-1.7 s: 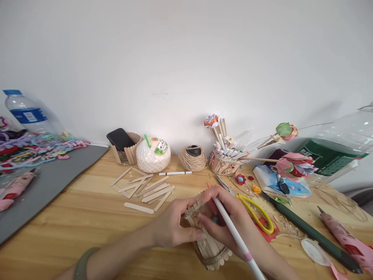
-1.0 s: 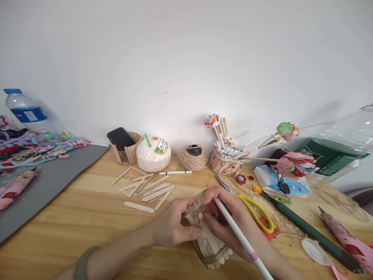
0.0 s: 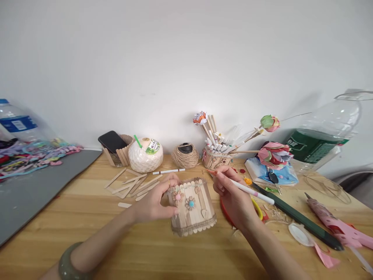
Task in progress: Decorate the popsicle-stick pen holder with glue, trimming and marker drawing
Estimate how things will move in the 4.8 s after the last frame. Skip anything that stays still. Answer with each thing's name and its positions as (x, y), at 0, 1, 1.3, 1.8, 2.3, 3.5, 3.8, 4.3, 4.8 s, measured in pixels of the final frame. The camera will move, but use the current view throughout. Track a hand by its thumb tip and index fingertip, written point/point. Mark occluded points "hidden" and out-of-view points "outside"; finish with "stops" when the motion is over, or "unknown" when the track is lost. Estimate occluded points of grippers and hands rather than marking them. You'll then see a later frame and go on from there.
popsicle-stick pen holder with flower decorations: (192, 207) (185, 187) stops
white marker with orange end: (240, 187) (231, 182) (229, 183) (237, 172) (221, 222) (237, 203) (270, 194) (211, 213) (246, 187)
small translucent marker cap: hidden hidden hidden hidden (202, 202) (204, 201) (207, 197) (213, 190) (218, 184)
left hand: (179, 210)/(178, 199) (163, 193)/(175, 178) (162, 192)/(172, 176) (163, 193)/(172, 179) (195, 200)/(207, 194) (211, 205)/(188, 215) (155, 199)/(145, 216) (200, 223)/(191, 195) (196, 188)/(193, 176)
right hand: (217, 173)/(217, 176) (211, 175)/(217, 181) (214, 175)/(217, 184) (224, 167)/(217, 173) (198, 221)/(225, 235) (213, 193)/(214, 211) (249, 176)/(245, 191) (193, 224)/(193, 216) (222, 177)/(222, 172)

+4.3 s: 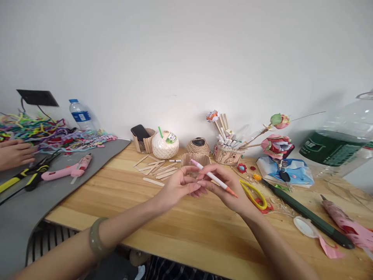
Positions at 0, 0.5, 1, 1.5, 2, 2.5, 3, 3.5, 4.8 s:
popsicle-stick pen holder with flower decorations: (196, 169) (196, 169) (196, 171) (198, 176) (201, 187) (202, 190) (201, 188) (198, 183) (197, 182)
white marker with orange end: (214, 178) (246, 167) (225, 182) (255, 155) (219, 154) (235, 175) (234, 168) (229, 172) (224, 172)
small translucent marker cap: (218, 168) (223, 163) (222, 170) (220, 176) hidden hidden hidden hidden hidden
left hand: (206, 184)/(201, 171) (205, 164)/(203, 158) (178, 170)/(190, 166) (191, 177)/(193, 170) (188, 183)/(191, 177) (189, 188)/(190, 179) (196, 186)/(190, 175) (192, 181)/(189, 172) (193, 181)/(187, 170)
right hand: (201, 183)/(201, 179) (227, 159)/(227, 156) (224, 176)/(218, 175) (238, 152)/(233, 154) (198, 157)/(206, 162) (205, 164)/(217, 175) (203, 160)/(213, 168) (202, 161)/(213, 174) (198, 164)/(208, 174)

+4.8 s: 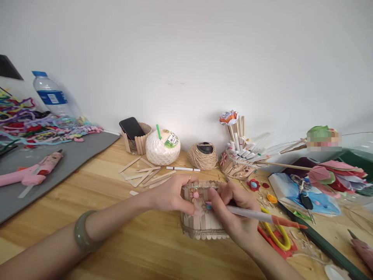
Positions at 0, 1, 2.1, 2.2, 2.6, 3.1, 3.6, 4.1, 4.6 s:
white marker with orange end: (258, 215) (257, 214) (259, 214) (259, 214) (265, 212) (265, 213) (260, 213) stops
right hand: (210, 190)/(228, 212) (211, 191)/(227, 211) (212, 192)/(228, 210) (212, 191)/(229, 210) (216, 186)/(232, 202) (218, 188)/(233, 210) (214, 190)/(230, 212) stops

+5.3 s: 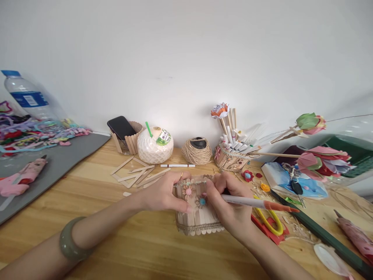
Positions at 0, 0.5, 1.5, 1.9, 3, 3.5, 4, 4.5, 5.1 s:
white marker with orange end: (251, 202) (251, 202) (250, 202) (260, 201) (248, 200) stops
right hand: (206, 182)/(222, 199) (206, 181)/(222, 198) (207, 183)/(222, 202) (211, 177)/(225, 190) (206, 183)/(223, 201) stops

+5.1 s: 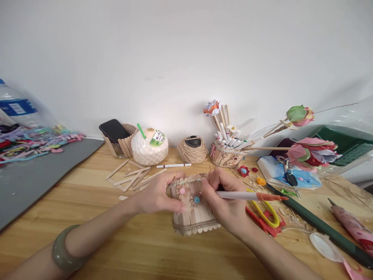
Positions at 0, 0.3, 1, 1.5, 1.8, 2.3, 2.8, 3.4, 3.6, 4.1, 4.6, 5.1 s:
white marker with orange end: (243, 195) (244, 195) (250, 187) (253, 185) (246, 193) (243, 193) (244, 192) (239, 192) stops
left hand: (187, 210)/(186, 193) (187, 211)/(184, 193) (191, 211)/(187, 194) (204, 222)/(193, 207) (205, 222)/(190, 212) (202, 221)/(187, 211) (203, 221)/(186, 212) (202, 219)/(185, 211) (201, 221)/(184, 213) (202, 220)/(188, 213) stops
right hand: (202, 180)/(218, 197) (202, 181)/(217, 198) (207, 169)/(221, 187) (210, 177)/(225, 187) (206, 182)/(223, 198) (205, 181)/(221, 197) stops

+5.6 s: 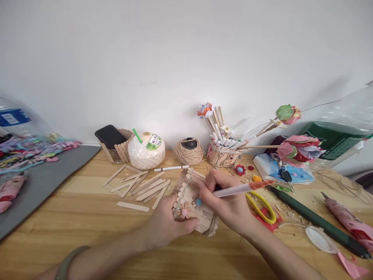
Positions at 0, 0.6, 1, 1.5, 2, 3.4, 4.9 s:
white marker with orange end: (235, 190) (234, 191) (236, 189) (236, 190) (236, 190) (238, 181) (234, 184)
left hand: (199, 223)/(189, 213) (199, 223)/(190, 214) (198, 223)/(191, 213) (198, 222)/(185, 215) (197, 221)/(186, 214) (199, 217)/(192, 209) (197, 216)/(191, 209)
right hand: (200, 186)/(216, 199) (200, 185)/(214, 199) (201, 183)/(215, 197) (201, 183)/(216, 196) (202, 185)/(215, 197) (199, 175)/(213, 186) (201, 178)/(216, 189)

